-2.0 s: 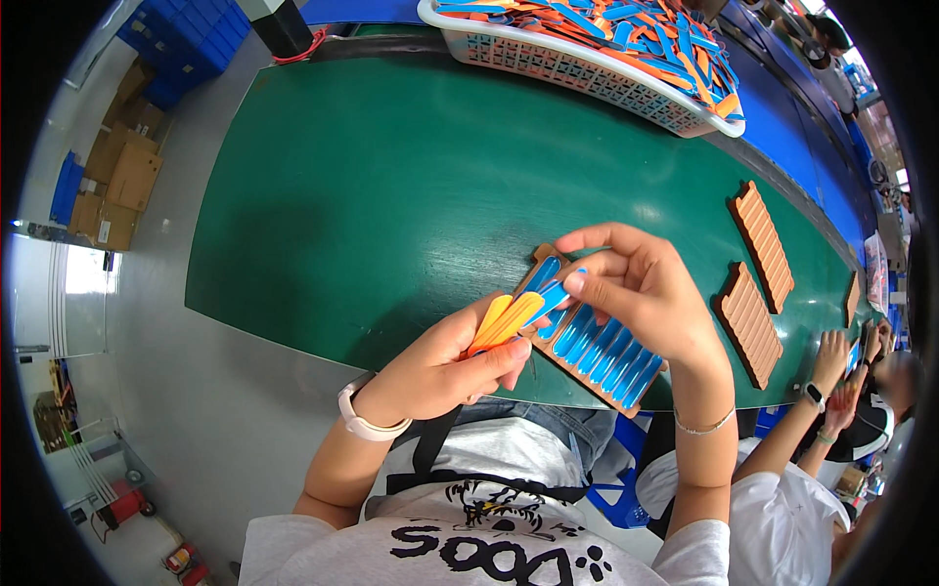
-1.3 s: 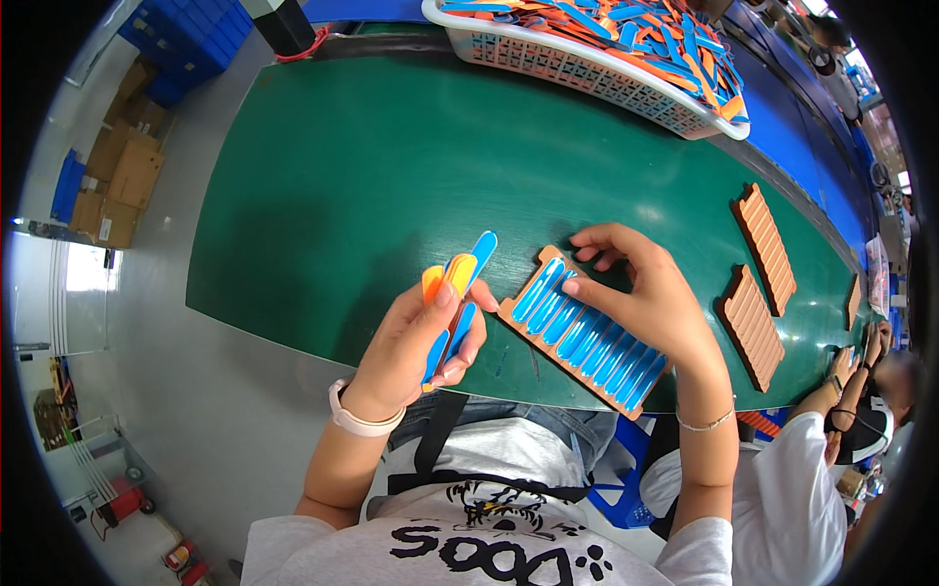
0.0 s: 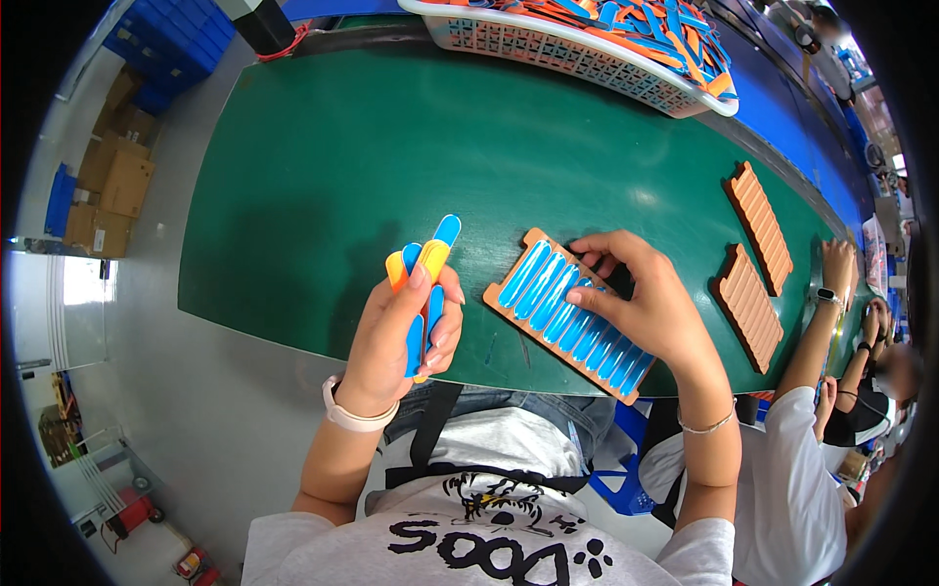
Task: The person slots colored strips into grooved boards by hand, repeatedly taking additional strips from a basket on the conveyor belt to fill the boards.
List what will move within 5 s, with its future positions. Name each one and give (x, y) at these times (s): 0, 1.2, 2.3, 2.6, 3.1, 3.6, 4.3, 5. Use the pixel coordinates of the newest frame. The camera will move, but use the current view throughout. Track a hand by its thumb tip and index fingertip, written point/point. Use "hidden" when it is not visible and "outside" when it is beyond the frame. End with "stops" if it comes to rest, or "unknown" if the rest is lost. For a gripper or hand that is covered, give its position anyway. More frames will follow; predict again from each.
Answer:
blue strip: (536, 281) (517, 296) hidden hidden (560, 275) (614, 187) (562, 265) (545, 288)
right hand: (575, 295)/(583, 248) (536, 301)/(523, 293) (549, 305)/(556, 294) (555, 311)/(562, 304) (582, 257)/(593, 237) (614, 176)/(600, 171) (567, 275)/(583, 254) (577, 298)/(588, 247)

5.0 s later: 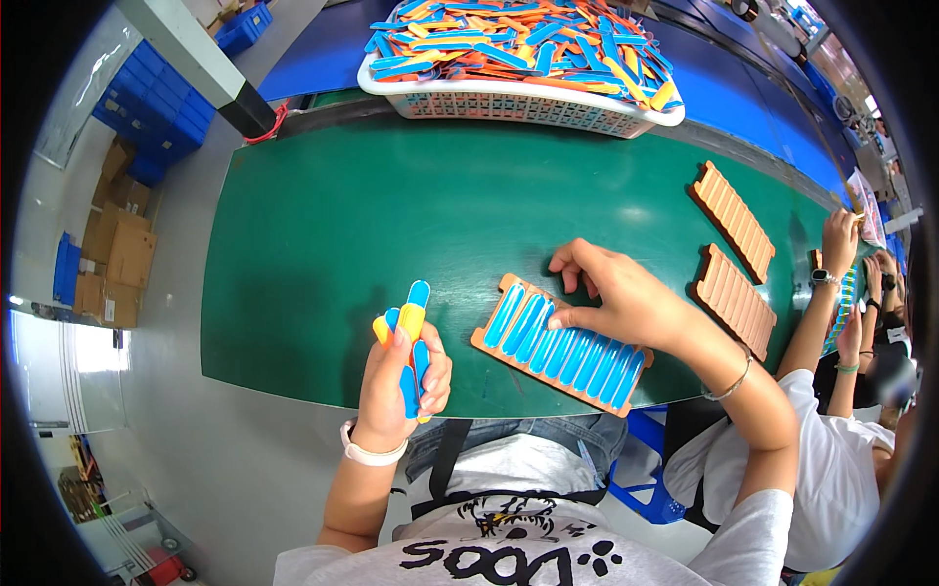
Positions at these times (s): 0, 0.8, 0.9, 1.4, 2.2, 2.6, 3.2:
bunch of blue and orange strips: (406, 343) (451, 386) (469, 385) (527, 351) (584, 336) (452, 384) (465, 406)
pale grooved wooden board: (735, 300) (735, 300) (735, 300) (718, 272) (732, 214) (551, 326) (587, 259)
orange-brown grooved wooden board: (734, 220) (734, 220) (734, 220) (734, 220) (704, 191) (498, 308) (531, 337)
left hand: (389, 322)/(436, 347) (450, 372)/(477, 397) (466, 368)/(492, 397) (534, 335)/(544, 369) (578, 315)/(601, 341) (430, 370)/(476, 396) (447, 395)/(490, 422)
right hand: (556, 326)/(560, 278) (633, 281)/(636, 236) (695, 318)/(709, 257) (716, 315)/(740, 256) (721, 265)/(750, 205) (566, 379)/(588, 289) (586, 302)/(619, 231)

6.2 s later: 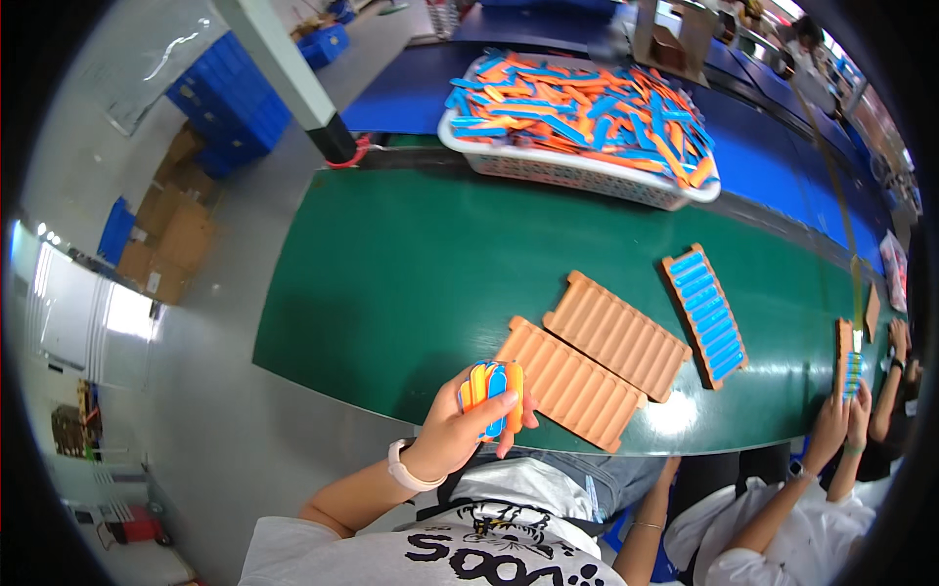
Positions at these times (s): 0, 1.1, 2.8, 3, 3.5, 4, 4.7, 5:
bunch of blue and orange strips: (491, 396) (520, 431) (490, 406) (498, 404) (541, 432) (536, 434) (508, 425) (507, 422)
blue strip: hidden (567, 426) (592, 396) stops
blue strip: hidden (562, 419) (594, 413) (594, 408) (581, 393) stops
blue strip: hidden hidden (526, 416) (540, 414) (650, 393) (664, 380) (664, 371) (664, 367)
blue strip: hidden hidden hidden hidden (561, 434) (578, 440) (659, 364) (648, 373)
left hand: (509, 392)/(515, 380) (543, 446)/(549, 436) (523, 420)/(519, 416) (533, 419)/(524, 412) (563, 448)/(570, 435) (556, 455)/(551, 444) (527, 438)/(538, 428) (530, 437)/(529, 430)
right hand: (655, 444)/(655, 447) (576, 434)/(579, 410) (557, 463)/(588, 428) (556, 466)/(588, 423) (656, 374)/(663, 366) (665, 367)/(678, 347) (671, 336)/(673, 326) (655, 353)/(672, 341)

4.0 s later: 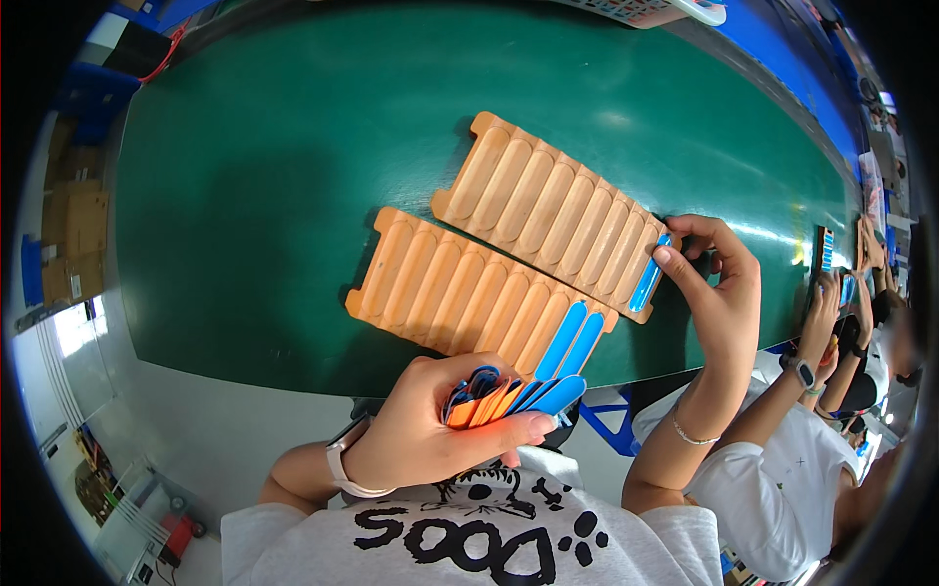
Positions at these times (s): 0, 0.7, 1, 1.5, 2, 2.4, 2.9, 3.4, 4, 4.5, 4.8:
bunch of blue and orange strips: (496, 400) (450, 397) (448, 393) (464, 388) (528, 382) (515, 370) (497, 373) (481, 367) (520, 352) (529, 346) (553, 355)
blue strip: (558, 396) (654, 261) (636, 270) (650, 261) stops
blue strip: hidden (489, 384) (507, 372) (521, 374) (594, 375) (585, 354) (579, 353) (631, 243) (639, 249) stops
blue strip: hidden hidden hidden hidden hidden hidden hidden (518, 359) (593, 331) (619, 245) (624, 241)
left hand: (534, 431)/(523, 413) (487, 418)/(496, 390) (491, 416)/(485, 398) (503, 412)/(491, 398) (564, 408)/(551, 384) (554, 390)/(533, 368) (557, 392)/(542, 371) (531, 380)/(527, 356) (567, 369)/(574, 329) (564, 365)/(563, 348) (579, 378)/(593, 352)
right hand: (656, 260)/(671, 232) (669, 220)/(670, 203) (644, 240)/(665, 222) (642, 449)/(652, 382) (823, 285)/(820, 265) (750, 390)/(751, 371) (586, 354)/(594, 325) (635, 237)/(648, 201) (610, 317)/(611, 289) (626, 261)/(641, 224) (597, 371)/(596, 324)

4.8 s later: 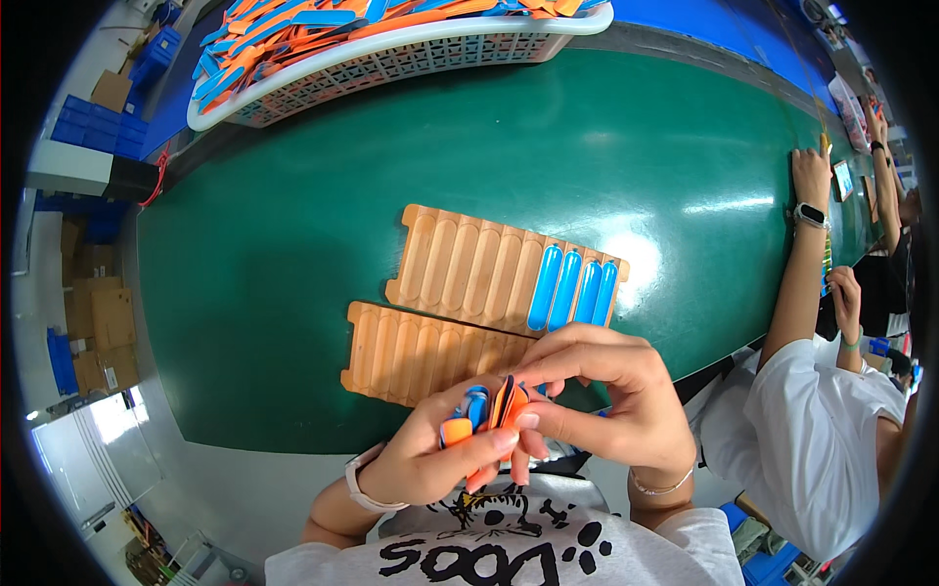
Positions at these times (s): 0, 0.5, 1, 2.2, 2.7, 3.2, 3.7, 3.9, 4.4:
bunch of blue and orange strips: (484, 412) (474, 420) (415, 413) (463, 438) (450, 437) (424, 438) (394, 408) (398, 406) (360, 404)
blue strip: hidden (515, 401) (523, 292) (524, 283) stops
blue strip: hidden hidden (440, 402) (511, 421) (513, 382) (497, 387) stops
blue strip: hidden hidden hidden hidden (491, 421) (508, 457) (498, 409) (454, 413) (517, 361)
blue strip: hidden hidden hidden hidden hidden hidden (452, 392) (468, 392) (433, 383)
left hand: (512, 429)/(537, 400) (513, 426)/(524, 419) (450, 421)/(469, 397) (514, 464)/(485, 446) (487, 447)/(479, 433) (471, 457)/(477, 444) (438, 418)/(451, 401) (443, 403)/(449, 410) (402, 393)/(400, 394)
right hand: (529, 420)/(517, 379) (536, 401)/(539, 383) (523, 346)/(540, 322) (524, 426)/(508, 400) (538, 394)/(536, 370) (502, 468)/(495, 447) (504, 458)/(514, 456) (479, 459)/(462, 459) (528, 423)/(521, 413)

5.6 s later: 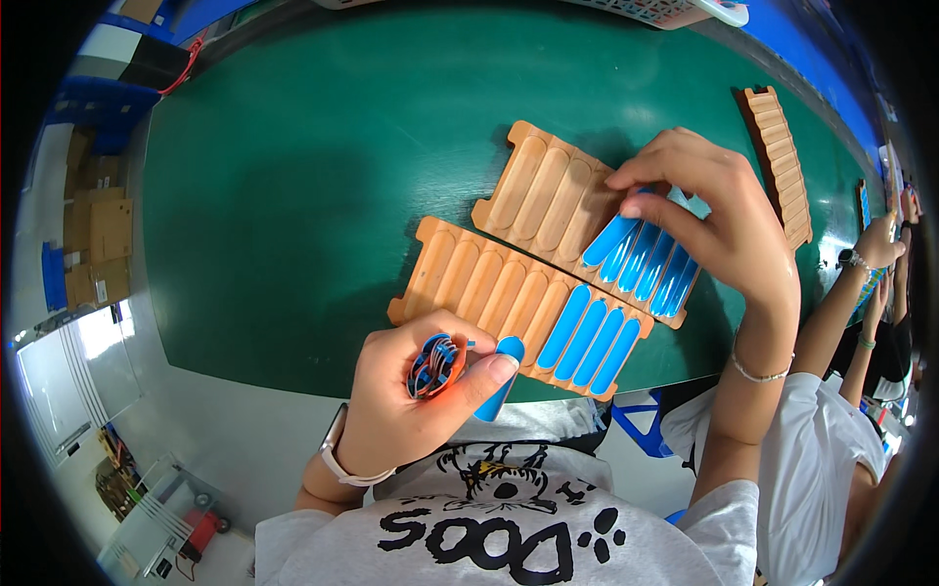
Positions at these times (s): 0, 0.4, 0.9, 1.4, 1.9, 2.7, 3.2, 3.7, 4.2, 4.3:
bunch of blue and orange strips: (440, 366) (523, 411) (498, 401) (522, 406) (524, 420) (505, 409) (508, 413) (511, 417) stops
blue strip: (613, 234) (574, 478) (626, 316) (645, 144) (669, 138) (593, 214) (592, 211) (592, 211) (578, 228) (577, 229)
left hand: (507, 362)/(486, 360) (532, 407)/(563, 356) (538, 408)/(532, 391) (543, 393)/(535, 380) (516, 411)/(525, 398) (518, 397)/(514, 387) unknown
right hand: (637, 207)/(634, 187) (609, 460)/(591, 446) (650, 391)/(604, 358) (666, 174)/(637, 108) (689, 119)/(663, 106) (625, 206)/(624, 150) (668, 253)/(678, 219) (614, 252)/(631, 189) (607, 222)/(620, 183) (609, 221)/(617, 183)

